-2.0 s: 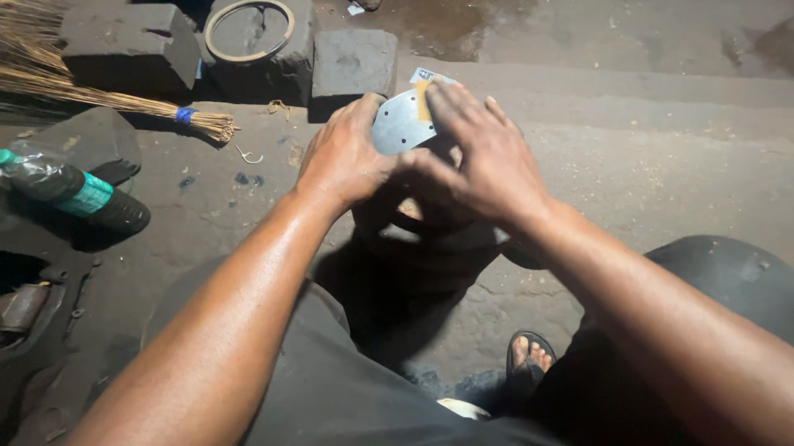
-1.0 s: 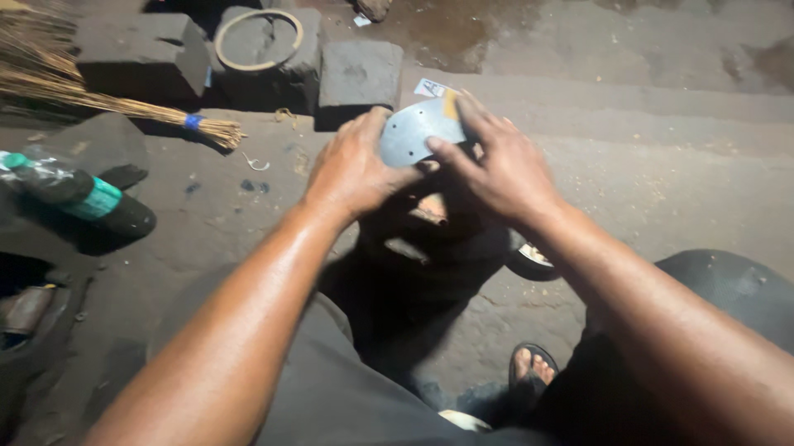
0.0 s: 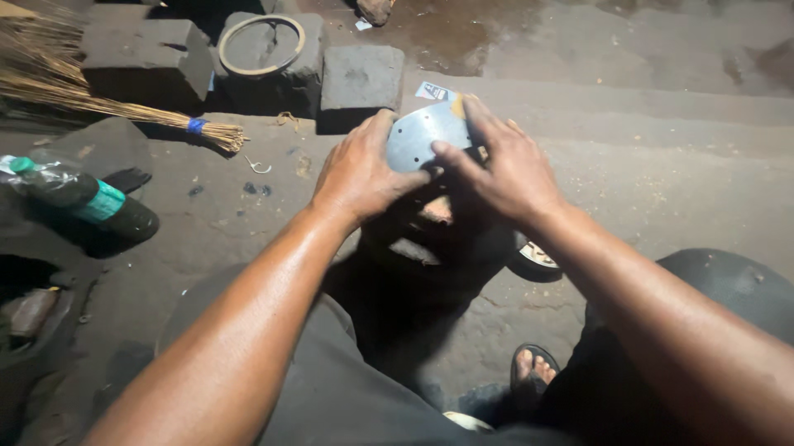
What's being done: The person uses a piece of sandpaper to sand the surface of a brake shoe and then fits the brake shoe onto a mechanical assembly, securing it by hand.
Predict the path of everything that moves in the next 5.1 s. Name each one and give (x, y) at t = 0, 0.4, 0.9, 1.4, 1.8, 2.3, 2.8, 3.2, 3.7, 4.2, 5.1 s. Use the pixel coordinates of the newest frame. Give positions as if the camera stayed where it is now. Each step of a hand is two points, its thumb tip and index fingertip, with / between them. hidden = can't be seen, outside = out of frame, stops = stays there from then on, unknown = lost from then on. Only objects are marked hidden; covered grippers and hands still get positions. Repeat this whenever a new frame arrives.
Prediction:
curved gray metal brake shoe: (428, 134) (427, 126) (424, 128) (414, 134) (415, 133) (412, 136) (424, 133) (426, 133) (427, 133) (425, 134) (432, 131)
piece of yellow sandpaper: (460, 108) (460, 102) (456, 106) (422, 127) (424, 123) (418, 125) (450, 106) (460, 105) (467, 107) (456, 102) (472, 102)
left hand: (426, 179)/(392, 128) (424, 169)/(396, 120) (429, 165)/(392, 112) (426, 167)/(394, 112) (425, 168)/(395, 118) (424, 168)/(390, 117) (416, 178)/(387, 124) (424, 177)/(392, 125) (427, 176)/(393, 121) (426, 177)/(394, 123) (433, 177)/(409, 111)
right hand: (442, 144)/(470, 102) (436, 137)/(465, 89) (437, 153)/(469, 93) (413, 184)/(435, 110) (413, 182)/(441, 106) (404, 197)/(419, 118) (425, 158)/(459, 96) (432, 155)/(463, 93) (438, 142)/(470, 96) (435, 145)/(471, 94) (444, 146)/(480, 95)

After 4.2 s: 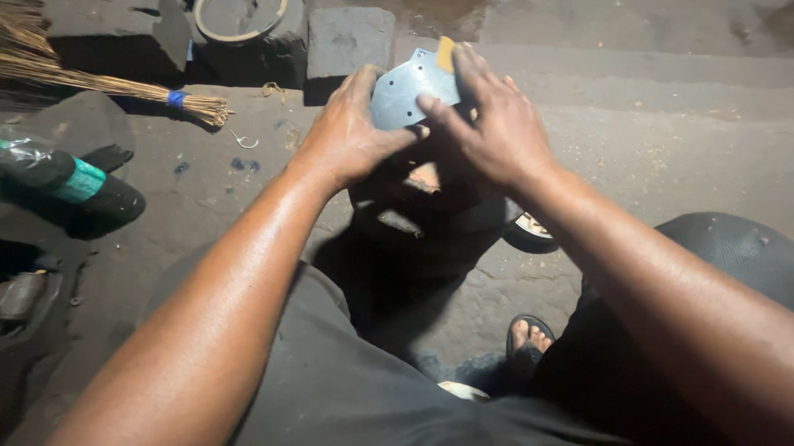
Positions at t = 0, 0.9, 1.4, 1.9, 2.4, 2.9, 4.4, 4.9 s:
piece of yellow sandpaper: (448, 55) (464, 55) (445, 54) (445, 48) (452, 47) (445, 50) (409, 71) (407, 69)
left hand: (417, 138)/(382, 81) (424, 138)/(398, 66) (416, 143)/(383, 86) (411, 144)/(376, 93) (407, 141)/(373, 95) (424, 127)/(374, 72) (410, 140)/(381, 90) (410, 138)/(379, 96)
right hand: (425, 101)/(464, 47) (435, 104)/(473, 49) (424, 115)/(467, 57) (419, 111)/(449, 52) (422, 107)/(454, 55) (423, 114)/(466, 52) (397, 146)/(431, 74) (393, 156)/(427, 64)

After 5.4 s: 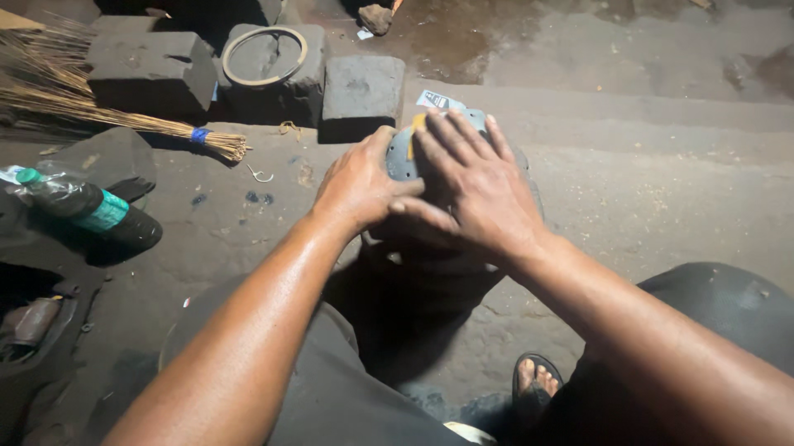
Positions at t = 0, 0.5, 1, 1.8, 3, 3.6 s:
piece of yellow sandpaper: (419, 130) (405, 142) (416, 140) (458, 118) (444, 122) hidden
right hand: (410, 198)/(439, 123) (397, 229)/(417, 143) (407, 219)/(423, 136) (429, 170)/(476, 111) (412, 195)/(439, 117) (457, 149)/(490, 117)

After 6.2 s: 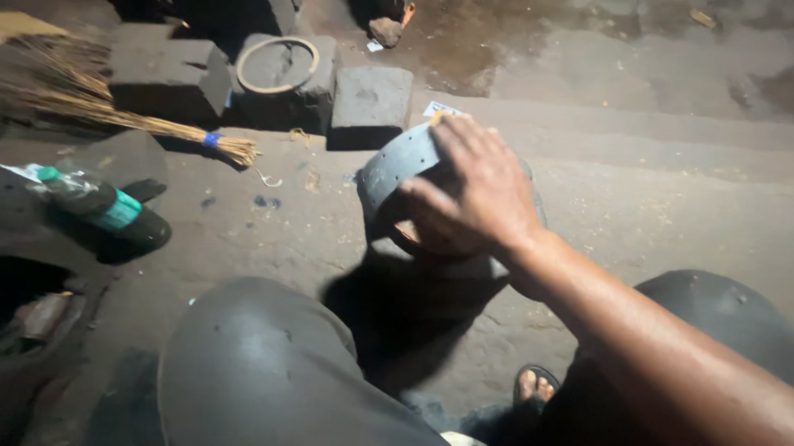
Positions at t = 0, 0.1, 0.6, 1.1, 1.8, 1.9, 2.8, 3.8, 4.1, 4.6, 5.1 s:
curved gray metal brake shoe: (404, 164) (397, 171) (405, 152) (432, 153) (421, 144) (421, 143) (420, 146) stops
piece of yellow sandpaper: (440, 121) (421, 130) (427, 127) (457, 111) (406, 132) (408, 130) (414, 129) (451, 109) (411, 130) (437, 113) (441, 110)
right hand: (407, 178)/(437, 121) (396, 200)/(421, 133) (435, 191)/(423, 132) (463, 178)/(464, 109) (393, 218)/(416, 134) (390, 228)/(409, 142) (400, 215)/(424, 136) (423, 166)/(452, 115) (401, 201)/(426, 133) (413, 194)/(436, 127) (415, 187)/(438, 121)

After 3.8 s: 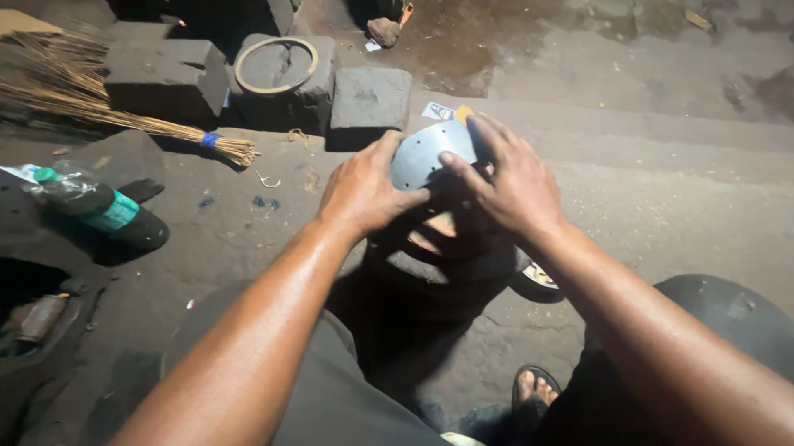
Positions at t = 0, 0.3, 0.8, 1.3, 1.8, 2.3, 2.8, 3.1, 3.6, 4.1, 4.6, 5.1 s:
piece of yellow sandpaper: (464, 115) (424, 137) (450, 119) (454, 117) (462, 112) (475, 122) (486, 115) (432, 124) (456, 113) (446, 133) (466, 128) (484, 122)
right hand: (436, 173)/(464, 121) (413, 208)/(439, 140) (425, 201)/(449, 133) (428, 194)/(450, 128) (438, 173)/(458, 117) (442, 173)/(474, 118) (454, 156)/(487, 115) (418, 206)/(446, 132) (425, 192)/(453, 125) (422, 192)/(441, 143) (449, 160)/(480, 111) (444, 166)/(485, 119)

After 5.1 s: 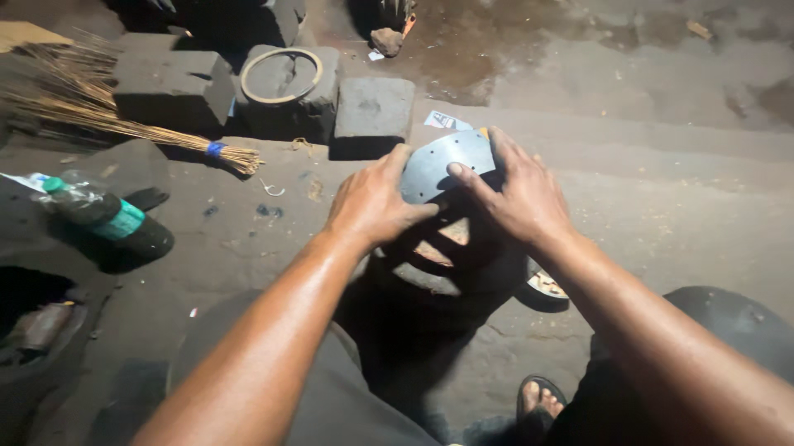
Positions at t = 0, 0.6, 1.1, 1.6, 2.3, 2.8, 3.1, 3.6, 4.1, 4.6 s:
curved gray metal brake shoe: (444, 162) (431, 165) (433, 163) (435, 162) (449, 165) (435, 177) (433, 178) (430, 173) (429, 174) (428, 163)
piece of yellow sandpaper: (484, 133) (443, 142) (430, 145) (426, 144) hidden hidden hidden hidden hidden hidden
left hand: (427, 210)/(403, 157) (420, 201)/(404, 156) (428, 203)/(405, 152) (417, 199)/(407, 149) (433, 213)/(405, 159) (438, 200)/(421, 159) (428, 191)/(413, 173) (419, 175)/(416, 171) (430, 201)/(421, 149) (428, 176)/(419, 153)
right hand: (444, 176)/(484, 129) (423, 204)/(457, 140) (418, 210)/(459, 143) (415, 214)/(448, 144) (454, 172)/(488, 129) (433, 208)/(442, 147) (474, 173)/(464, 140) (455, 192)/(459, 143) (480, 170)/(467, 134) (476, 180)/(462, 131)

